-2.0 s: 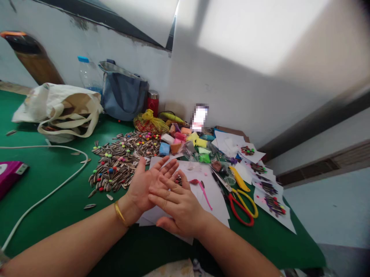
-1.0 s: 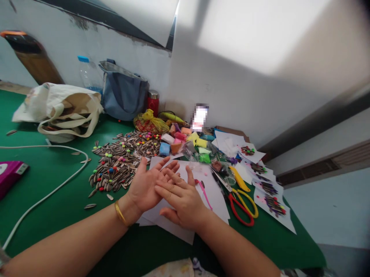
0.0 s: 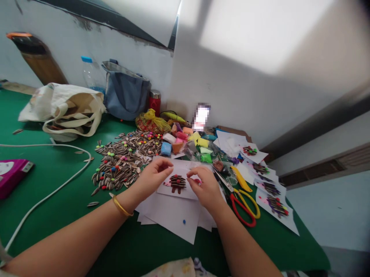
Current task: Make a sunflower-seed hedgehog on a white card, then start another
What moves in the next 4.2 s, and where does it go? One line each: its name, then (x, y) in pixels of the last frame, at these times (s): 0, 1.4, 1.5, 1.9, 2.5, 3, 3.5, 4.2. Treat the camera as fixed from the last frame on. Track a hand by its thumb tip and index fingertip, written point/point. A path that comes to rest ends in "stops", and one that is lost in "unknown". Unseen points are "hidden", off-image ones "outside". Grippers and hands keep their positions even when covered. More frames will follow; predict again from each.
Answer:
packet of bright green clay: (206, 158) (206, 158) (206, 158) (206, 158) (206, 158) (204, 159) (211, 157) (186, 177)
left hand: (173, 169)/(173, 168) (174, 186)/(173, 185) (174, 186)/(173, 186) (174, 186)/(173, 186) (176, 182)/(174, 180) (175, 175)/(174, 167) (175, 174)/(175, 167) (179, 177)/(179, 175)
right hand: (189, 178)/(187, 177) (185, 187)/(185, 188) (185, 187)/(184, 188) (184, 188)/(184, 188) (183, 188)/(184, 185) (209, 164)/(204, 154) (210, 161)/(211, 153) (186, 180)/(183, 175)

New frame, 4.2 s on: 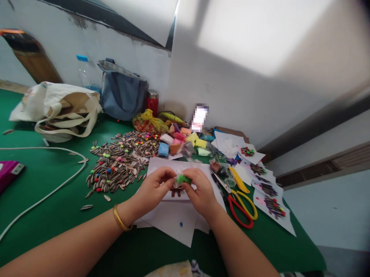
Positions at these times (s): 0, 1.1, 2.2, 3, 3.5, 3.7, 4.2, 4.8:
packet of bright green clay: (183, 180) (180, 184) (185, 184) (184, 187) (183, 186) (184, 185) (186, 183) (207, 167)
small piece of green clay: hidden hidden hidden (173, 183) (170, 182) (162, 170) (173, 182) (164, 168)
left hand: (176, 179)/(176, 177) (173, 181)/(173, 184) (177, 188)/(182, 183) (174, 183)/(175, 186) (172, 181)/(175, 183) (169, 172)/(169, 170) (175, 183)/(181, 180) (168, 167)/(169, 163)
right hand: (183, 182)/(180, 177) (175, 190)/(177, 183) (180, 186)/(178, 191) (179, 189)/(176, 191) (178, 190)/(175, 192) (178, 187)/(176, 190) (179, 185)/(178, 188) (202, 168)/(203, 162)

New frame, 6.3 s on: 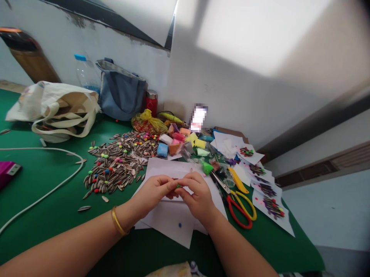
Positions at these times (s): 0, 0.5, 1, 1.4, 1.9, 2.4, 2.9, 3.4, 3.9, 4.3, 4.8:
small piece of green clay: (179, 185) (176, 186) (178, 184) (178, 184) hidden hidden hidden (165, 169) stops
small piece of green clay: hidden hidden hidden hidden hidden (183, 176) (161, 196) (156, 193) (156, 191) (156, 190) (155, 188)
left hand: (181, 183)/(177, 192) (179, 178)/(177, 190) (181, 181)/(177, 192) (181, 184)/(178, 191) (179, 187)/(177, 190) (175, 177)/(175, 174) (169, 176)/(172, 170) (147, 160)/(169, 163) stops
right hand: (178, 188)/(174, 184) (180, 187)/(178, 187) (179, 187)/(176, 185) (180, 188)/(176, 188) (182, 189)/(179, 191) (185, 180)/(181, 178) (167, 198)/(160, 196) (163, 200)/(155, 191) (157, 210)/(154, 191) (154, 214)/(152, 191) (155, 211)/(154, 190)

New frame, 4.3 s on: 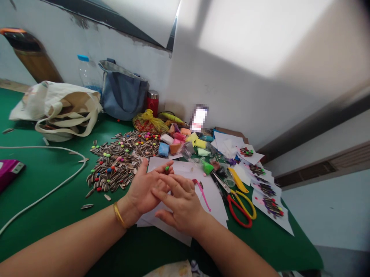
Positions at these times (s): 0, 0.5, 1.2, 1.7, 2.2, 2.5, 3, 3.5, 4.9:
small piece of green clay: (167, 168) (165, 167) (167, 168) (168, 168) (168, 169) (165, 167) (159, 163) (159, 165) (161, 167)
small piece of green clay: (158, 188) (158, 187) (157, 190) (157, 192) (157, 192) (159, 197) (194, 171) (184, 180) (180, 180)
left hand: (148, 158)/(171, 161) (148, 158)/(171, 161) (150, 159)/(173, 163) (151, 159)/(174, 163) (151, 159)/(174, 162) (154, 162)/(177, 167) (148, 154)/(164, 156) (155, 157)/(165, 161) (157, 158)/(166, 162)
right hand: (156, 212)/(155, 190) (157, 209)/(156, 189) (160, 208)/(156, 193) (161, 206)/(157, 193) (164, 201)/(157, 193) (161, 200)/(157, 194) (195, 173)/(194, 173) (187, 182)/(183, 182) (182, 180)/(180, 179)

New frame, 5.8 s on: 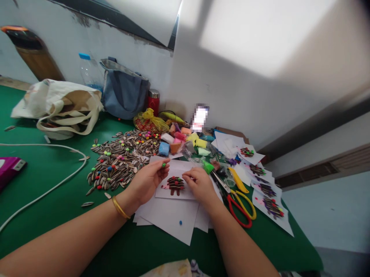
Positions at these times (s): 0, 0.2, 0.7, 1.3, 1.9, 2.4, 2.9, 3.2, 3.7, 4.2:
small piece of green clay: (164, 165) (172, 171) (165, 179) (157, 189) (158, 189) (159, 189) (161, 191) (162, 192) (191, 176) (186, 183)
left hand: (164, 163)/(168, 160) (173, 169)/(174, 172) (164, 163)/(181, 172) (148, 157)/(170, 161) (150, 159)/(171, 161) (150, 159)/(172, 162) (151, 159)/(173, 163) (155, 160)/(177, 165) (146, 153)/(166, 156) (151, 155)/(167, 160)
right hand: (183, 176)/(181, 177) (183, 177)/(180, 174) (170, 194)/(162, 191) (158, 206)/(154, 188) (160, 205)/(155, 191) (165, 199)/(159, 189) (164, 198)/(157, 190) (164, 195)/(160, 191) (193, 176)/(190, 175) (189, 185)/(186, 184)

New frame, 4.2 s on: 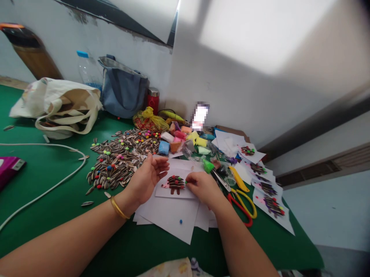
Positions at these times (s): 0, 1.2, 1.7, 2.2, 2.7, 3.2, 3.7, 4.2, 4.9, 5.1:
white card with sunflower-seed hedgehog: (176, 184) (176, 184) (176, 184) (176, 184) (176, 184) (176, 184) (178, 184) (177, 184) (187, 173) (205, 163)
left hand: (151, 154)/(166, 159) (171, 193)/(180, 173) (170, 192)/(178, 173) (169, 193)/(178, 173) (169, 173)/(171, 164) (162, 172)/(164, 166) (162, 172)/(161, 173) (161, 169)/(160, 172) (164, 159)/(162, 163) (164, 160)/(162, 164)
right hand: (189, 184)/(186, 183) (188, 184)/(185, 185) (186, 184)/(183, 184) (188, 182)/(183, 182) (194, 175)/(189, 175) (194, 181)/(194, 179) (199, 171)/(197, 170) (200, 168)/(195, 169) (203, 167)/(202, 169) (217, 164)/(216, 166)

